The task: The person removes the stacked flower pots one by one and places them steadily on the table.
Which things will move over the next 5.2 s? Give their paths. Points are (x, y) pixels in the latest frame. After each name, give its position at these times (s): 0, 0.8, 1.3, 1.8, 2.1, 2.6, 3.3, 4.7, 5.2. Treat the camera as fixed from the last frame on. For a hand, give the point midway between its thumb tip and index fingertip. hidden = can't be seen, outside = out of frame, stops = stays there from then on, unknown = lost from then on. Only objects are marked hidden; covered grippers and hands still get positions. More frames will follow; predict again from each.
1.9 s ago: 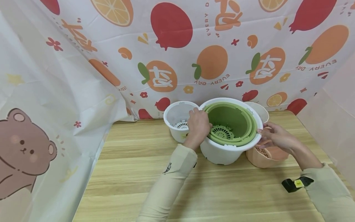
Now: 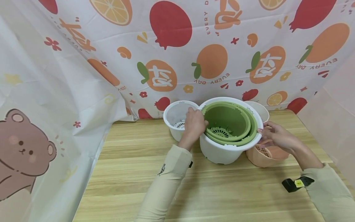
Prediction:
smaller green flower pot: (226, 124) (227, 124) (226, 123) (226, 123) (226, 122) (226, 121) (227, 122) (227, 118) (227, 115)
left hand: (194, 121) (193, 120) (193, 120) (193, 121) (193, 119) (192, 117) (192, 114) (192, 113) (192, 110)

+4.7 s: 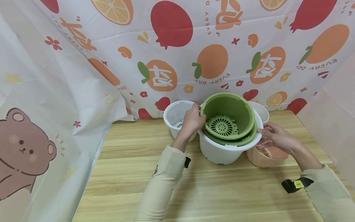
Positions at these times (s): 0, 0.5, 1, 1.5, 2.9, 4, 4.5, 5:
smaller green flower pot: (227, 118) (228, 115) (227, 111) (228, 107) (186, 100) (149, 112) (140, 115) (141, 122)
left hand: (193, 113) (193, 110) (192, 107) (190, 103) (146, 104) (113, 120) (106, 125) (109, 130)

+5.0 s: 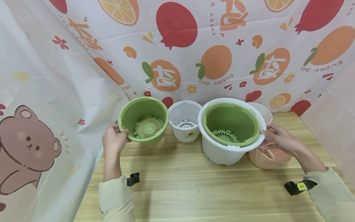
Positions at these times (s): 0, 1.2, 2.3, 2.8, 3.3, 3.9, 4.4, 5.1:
smaller green flower pot: (144, 121) (147, 128) (147, 126) (147, 125) stops
left hand: (113, 129) (120, 135) (121, 130) (121, 129) stops

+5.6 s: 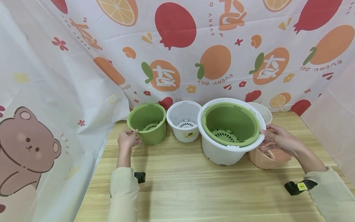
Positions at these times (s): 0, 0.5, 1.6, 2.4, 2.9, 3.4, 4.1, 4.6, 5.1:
left hand: (124, 131) (127, 134) (134, 137) (136, 136) (137, 136) (141, 135) (147, 133) (150, 133) (152, 132)

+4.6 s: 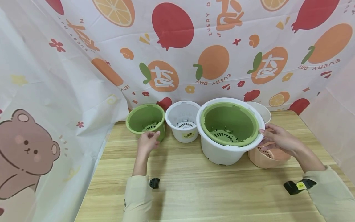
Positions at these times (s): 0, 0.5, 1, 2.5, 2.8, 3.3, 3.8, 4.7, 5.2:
left hand: (149, 134) (151, 133) (152, 133) (165, 129) (169, 128) (177, 122) (190, 117) (198, 121) (200, 124)

